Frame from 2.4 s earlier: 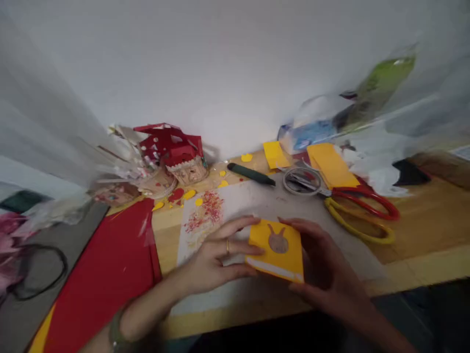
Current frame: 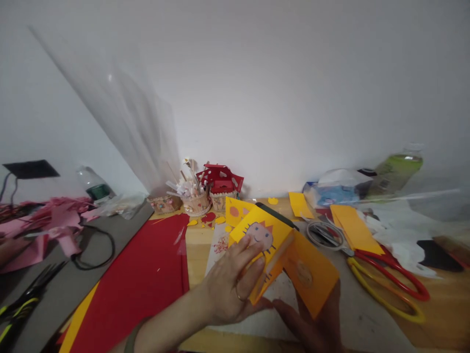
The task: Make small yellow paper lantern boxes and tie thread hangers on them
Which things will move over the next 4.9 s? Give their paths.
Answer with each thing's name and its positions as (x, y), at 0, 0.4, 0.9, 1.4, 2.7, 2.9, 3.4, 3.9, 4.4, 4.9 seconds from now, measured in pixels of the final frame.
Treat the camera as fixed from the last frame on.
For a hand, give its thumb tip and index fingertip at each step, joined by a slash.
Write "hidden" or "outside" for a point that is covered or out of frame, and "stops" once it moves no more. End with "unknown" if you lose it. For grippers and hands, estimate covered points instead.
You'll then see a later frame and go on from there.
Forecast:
yellow paper lantern box: (273, 251) (275, 258) (265, 260) (270, 269) (271, 273) (272, 273) (285, 279) (284, 287) (277, 295) (279, 297)
left hand: (269, 307)/(260, 261) (263, 296)/(240, 231) (272, 306)/(242, 228) (276, 324)/(248, 237) (278, 335)/(249, 238) (276, 328)/(250, 238) (271, 292)/(268, 232) (263, 266)/(269, 253) (263, 261)/(264, 255) (274, 222)/(283, 225)
right hand: (278, 290)/(300, 260) (304, 269)/(294, 255) (283, 304)/(273, 250) (274, 284)/(267, 262) (265, 287)/(261, 261) (266, 286)/(262, 260) (292, 315)/(283, 271) (303, 307)/(293, 286) (337, 293)/(326, 289) (315, 228)/(305, 230)

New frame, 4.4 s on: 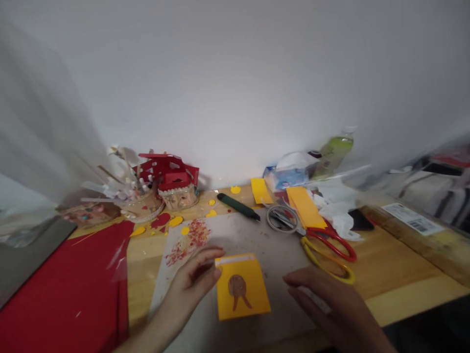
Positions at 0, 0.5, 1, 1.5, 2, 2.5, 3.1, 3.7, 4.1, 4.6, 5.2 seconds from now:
yellow paper lantern box: (242, 287) (244, 288) (244, 288) (244, 288) (244, 288) (244, 288) (250, 287) (248, 265) (248, 254) (242, 266) (236, 271)
small yellow paper sheet: (261, 191) (261, 191) (261, 184) (261, 187) (251, 195) (250, 197) (250, 181) (280, 213) (269, 239) stops
dark green utility knife: (238, 206) (238, 206) (225, 207) (226, 204) (218, 212) stops
left hand: (221, 267)/(224, 256) (233, 216)/(243, 217) (226, 209)/(233, 212) (241, 205)/(247, 209) (240, 218)/(243, 224) (238, 202)/(241, 206) (231, 295)/(254, 266) (229, 274)/(232, 219) (232, 259)/(231, 225) (220, 240)/(230, 235) (218, 281)/(233, 245)
right hand: (295, 284)/(285, 281) (274, 213)/(266, 215) (257, 207)/(259, 207) (266, 211)/(256, 208) (267, 216)/(260, 217) (262, 207)/(259, 200) (262, 181)/(257, 185) (287, 240)/(280, 234) (286, 259)/(277, 250) (250, 262)/(246, 242) (253, 281)/(249, 264)

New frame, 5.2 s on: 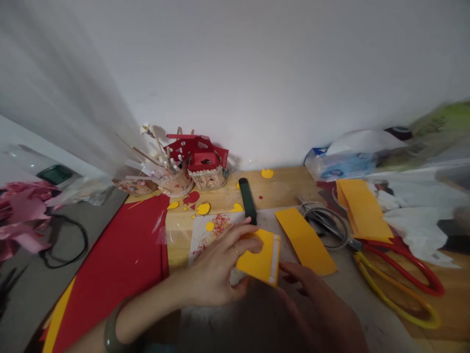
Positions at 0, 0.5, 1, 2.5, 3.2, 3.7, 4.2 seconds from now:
left hand: (244, 275)/(263, 246) (258, 286)/(264, 254) (260, 288)/(267, 247) (241, 292)/(254, 279) (235, 289)/(252, 279) (239, 293)/(251, 281) (249, 289)/(247, 273)
right hand: (282, 284)/(279, 265) (275, 279)/(279, 254) (274, 279)/(278, 250) (261, 288)/(274, 251) (262, 287)/(277, 247) (264, 286)/(277, 246) (277, 284)/(283, 254)

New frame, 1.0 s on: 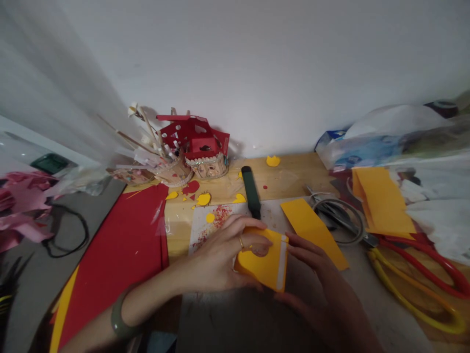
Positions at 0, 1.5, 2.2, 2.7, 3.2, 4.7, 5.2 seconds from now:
left hand: (263, 290)/(272, 246) (243, 293)/(257, 281) (236, 289)/(255, 281) (240, 295)/(253, 283) (251, 287)/(249, 273) (258, 283)/(255, 271) (258, 283)/(256, 274)
right hand: (278, 278)/(284, 249) (265, 286)/(280, 250) (265, 286)/(283, 245) (267, 285)/(283, 244) (283, 286)/(291, 253) unknown

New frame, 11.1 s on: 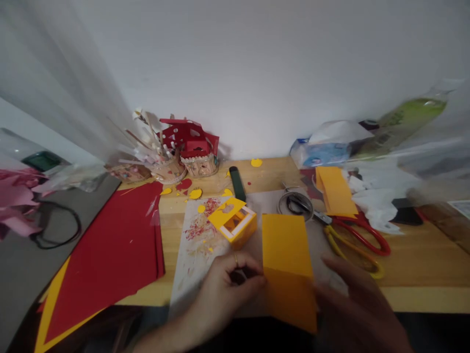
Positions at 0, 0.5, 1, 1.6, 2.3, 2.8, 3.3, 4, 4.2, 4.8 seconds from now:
small yellow paper sheet: (288, 270) (287, 243) (288, 201) (284, 180) (286, 186) (284, 183) (286, 187) (294, 192) (298, 194) (299, 197)
red and yellow scissors: (349, 237) (368, 247) (388, 257) (343, 272) (337, 273) (333, 272) (333, 274) stops
left hand: (265, 278)/(264, 280) (276, 261)/(267, 256) (276, 222)/(267, 218) (276, 196)/(266, 194) (277, 200)/(267, 199) (275, 200)/(265, 199) (277, 206)/(267, 204) (286, 217)/(274, 212) (288, 220)/(275, 216) (292, 226)/(280, 222)

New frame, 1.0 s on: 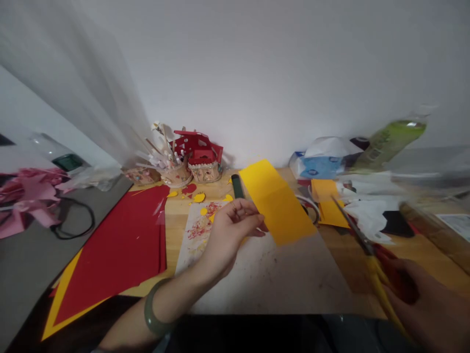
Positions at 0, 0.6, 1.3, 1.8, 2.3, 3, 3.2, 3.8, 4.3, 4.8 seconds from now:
small yellow paper sheet: (277, 201) (274, 184) (276, 188) (274, 186) (276, 189) (282, 193) (284, 194) (286, 198) (285, 197) (251, 166)
red and yellow scissors: (378, 265) (330, 272) (324, 272) (322, 273) (321, 274) (320, 276) (320, 275) (321, 277) (323, 279) (321, 275)
left hand: (266, 217)/(258, 214) (266, 196)/(259, 195) (267, 199)/(260, 199) (265, 199)/(258, 198) (267, 204)/(259, 202) (273, 212)/(264, 209) (274, 214)/(265, 211) (278, 220)/(268, 216) (280, 223)/(270, 218) (256, 181)/(254, 180)
right hand: (367, 271)/(372, 266) (318, 282)/(312, 278) (308, 281)/(309, 287) (304, 286)/(314, 293) unknown

